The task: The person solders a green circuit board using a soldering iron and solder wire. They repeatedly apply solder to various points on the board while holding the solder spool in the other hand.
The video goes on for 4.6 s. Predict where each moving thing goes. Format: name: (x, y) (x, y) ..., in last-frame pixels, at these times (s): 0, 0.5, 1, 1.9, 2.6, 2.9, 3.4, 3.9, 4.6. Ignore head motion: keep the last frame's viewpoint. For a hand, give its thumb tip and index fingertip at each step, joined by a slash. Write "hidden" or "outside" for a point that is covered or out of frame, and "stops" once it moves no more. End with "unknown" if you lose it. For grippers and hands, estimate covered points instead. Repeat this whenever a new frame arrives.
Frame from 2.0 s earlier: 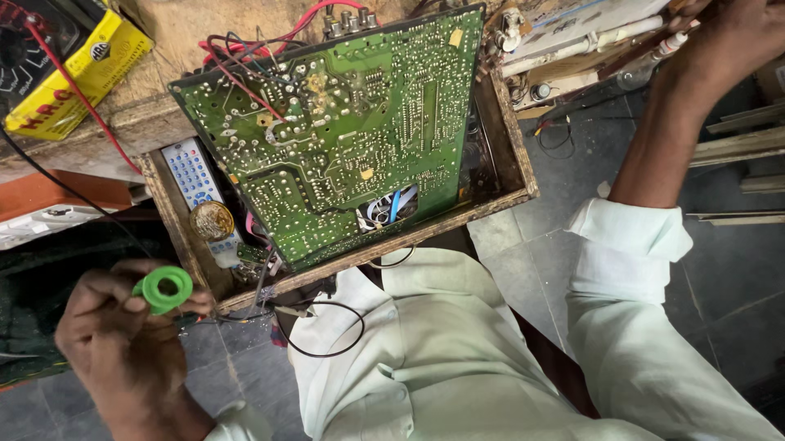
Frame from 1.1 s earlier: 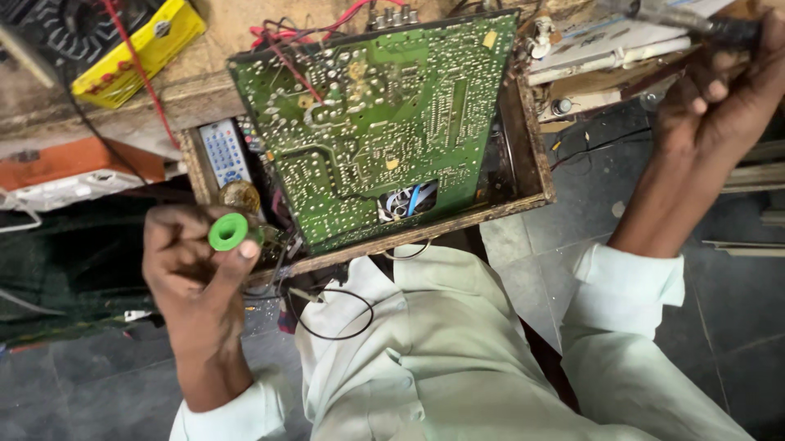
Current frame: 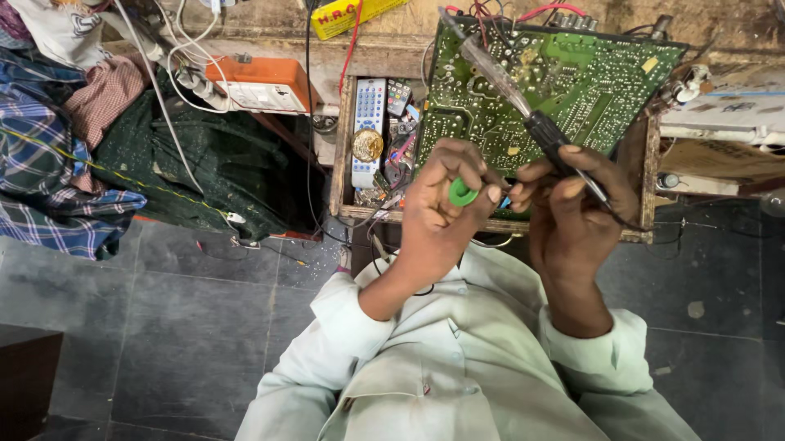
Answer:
green solder wire spool: (462, 191) (471, 192) (457, 207) (368, 118) (385, 108) (384, 109) (379, 113) (378, 113) (390, 115)
black-handled soldering iron: (532, 119) (540, 113) (557, 109) (562, 127) (555, 132) (557, 132) (562, 134) (573, 132) outside
left hand: (495, 191)/(478, 187) (506, 188)/(492, 190) (490, 217)/(489, 197) (397, 103)/(390, 103) (403, 97)/(397, 95) (404, 95)/(398, 94) (402, 99)/(395, 98) (403, 95)/(396, 97) (424, 107)/(410, 105)
right hand: (569, 191)/(569, 156) (517, 195)/(568, 152) (532, 188)/(582, 157) (621, 173)/(607, 145) (612, 178)/(602, 151) (613, 178)/(603, 152) (621, 180)/(609, 153) (650, 176)/(630, 150) outside

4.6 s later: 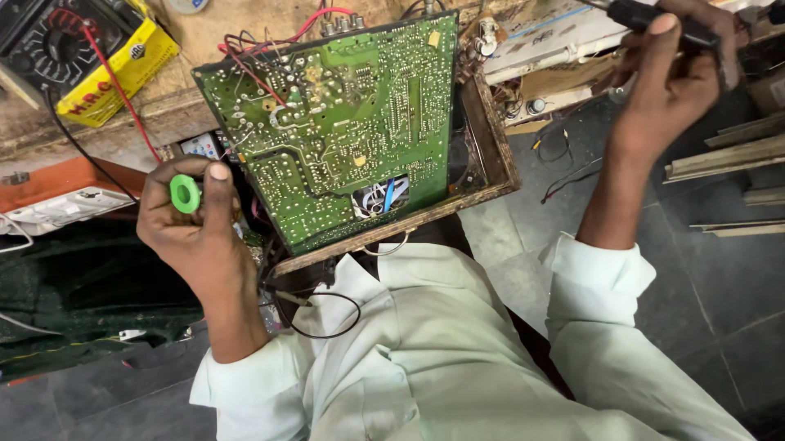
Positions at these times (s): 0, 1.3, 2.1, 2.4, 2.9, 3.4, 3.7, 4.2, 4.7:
black-handled soldering iron: (616, 10) (633, 32) (640, 24) (638, 21) (638, 21) (633, 20) (640, 16) (633, 17) (624, 3)
right hand: (678, 23)/(672, 21) (659, 32)/(630, 46) (674, 24)/(645, 37) (682, 20)/(646, 33) (679, 17)/(644, 29) (679, 16)/(641, 20) (686, 11)/(646, 14) (678, 12)/(638, 20) (670, 17)/(644, 16)

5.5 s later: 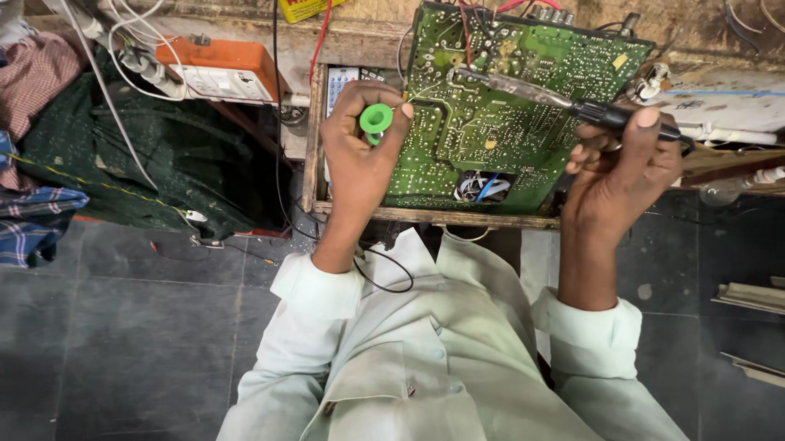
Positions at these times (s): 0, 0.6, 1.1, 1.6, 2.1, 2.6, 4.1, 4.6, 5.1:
green solder wire spool: (375, 123) (379, 120) (381, 121) (381, 119) (382, 118) (378, 118) (398, 117) stops
black-handled soldering iron: (574, 108) (566, 111) (563, 113) (559, 116) (560, 116) (568, 113) outside outside outside
left hand: (406, 109)/(399, 107) (408, 109)/(402, 105) (410, 112)/(405, 109) (411, 109)/(403, 106) (410, 107)/(403, 105) (406, 106)/(401, 103) (430, 106)/(418, 110) stops
right hand: (653, 112)/(616, 124) (638, 119)/(603, 129) (634, 124)/(602, 129) (631, 129)/(606, 129) (630, 130)/(602, 129) (639, 129)/(608, 127) outside outside outside

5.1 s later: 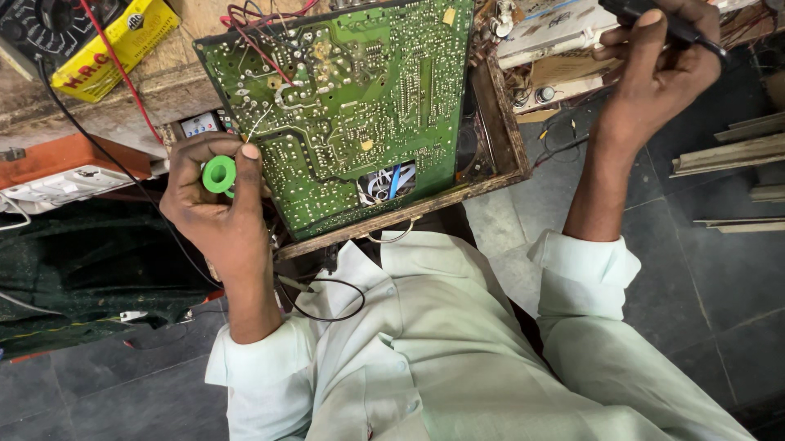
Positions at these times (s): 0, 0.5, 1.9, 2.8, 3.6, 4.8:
green solder wire spool: (220, 175) (219, 176) (190, 183) (180, 188) (179, 184) (188, 181)
black-handled soldering iron: (614, 5) (661, 8) (411, 84) (357, 90) (344, 100) (478, 75)
left hand: (249, 145)/(241, 154) (249, 148)/(241, 158) (212, 153)/(200, 156) (198, 156)/(192, 160) (194, 153)/(183, 158) (213, 146)/(204, 153)
right hand: (660, 10)/outside outside (486, 72)/(471, 81) (424, 78)/(416, 78) (410, 94)/(407, 85) (582, 79)/(553, 72)

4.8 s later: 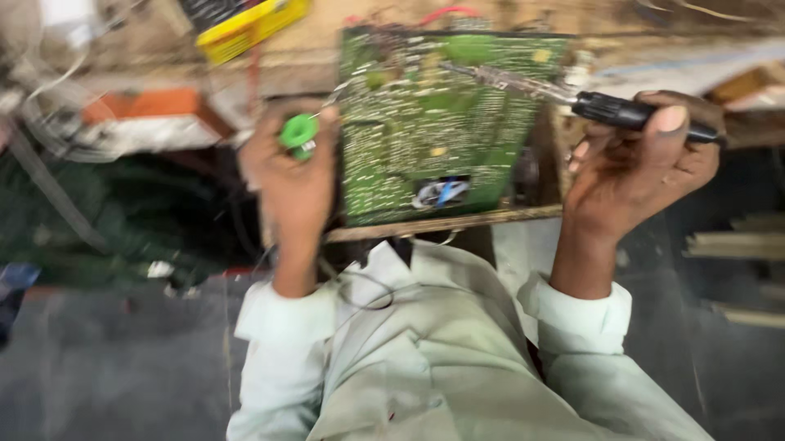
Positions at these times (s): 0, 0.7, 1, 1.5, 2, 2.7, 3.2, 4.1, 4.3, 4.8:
black-handled soldering iron: (577, 102) outside hidden hidden hidden hidden hidden (762, 56) (756, 53) (622, 80)
left hand: (330, 110)/(319, 114) (336, 105)/(321, 112) (336, 107)/(321, 113) (337, 109)/(326, 118) (337, 110)/(323, 118) (336, 112)/(325, 117) (334, 112)/(321, 116) (330, 115)/(321, 117) (326, 117)/(319, 120) (324, 125)/(317, 124)
right hand: (675, 120)/(643, 113) outside outside (772, 81)/outside (768, 79)/(779, 89) (741, 51)/(735, 65) (723, 52)/(740, 54) (735, 44)/(710, 50) (733, 35)/(709, 43) (722, 89)/(701, 90)

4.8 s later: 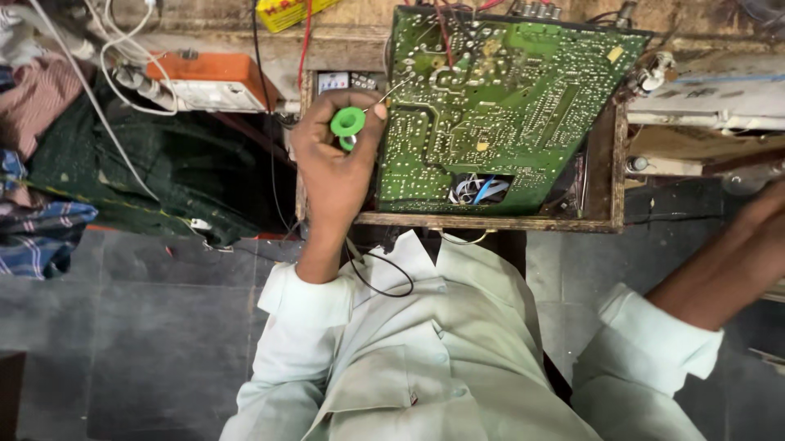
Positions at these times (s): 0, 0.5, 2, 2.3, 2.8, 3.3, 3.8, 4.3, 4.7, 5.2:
green solder wire spool: (348, 126) (354, 129) (354, 128) (355, 128) (355, 127) (358, 126) (366, 119) (367, 120) (371, 117) (376, 118)
black-handled soldering iron: (715, 95) (546, 110) (510, 112) (513, 109) (519, 105) (527, 109) (751, 114) outside stops
left hand: (379, 109)/(373, 107) (381, 113)/(372, 113) (377, 112)/(367, 109) (377, 110)/(368, 110) (380, 111)/(372, 108) (383, 111)/(375, 108) (399, 105)/(387, 104) (397, 106)/(386, 109) (402, 101)/(391, 105) (409, 103)/(398, 102)
right hand: outside (628, 110)/(605, 114) (583, 122)/(576, 120) (586, 114)/(579, 114) (596, 108)/(586, 110) (606, 114)/(590, 113) outside outside outside outside

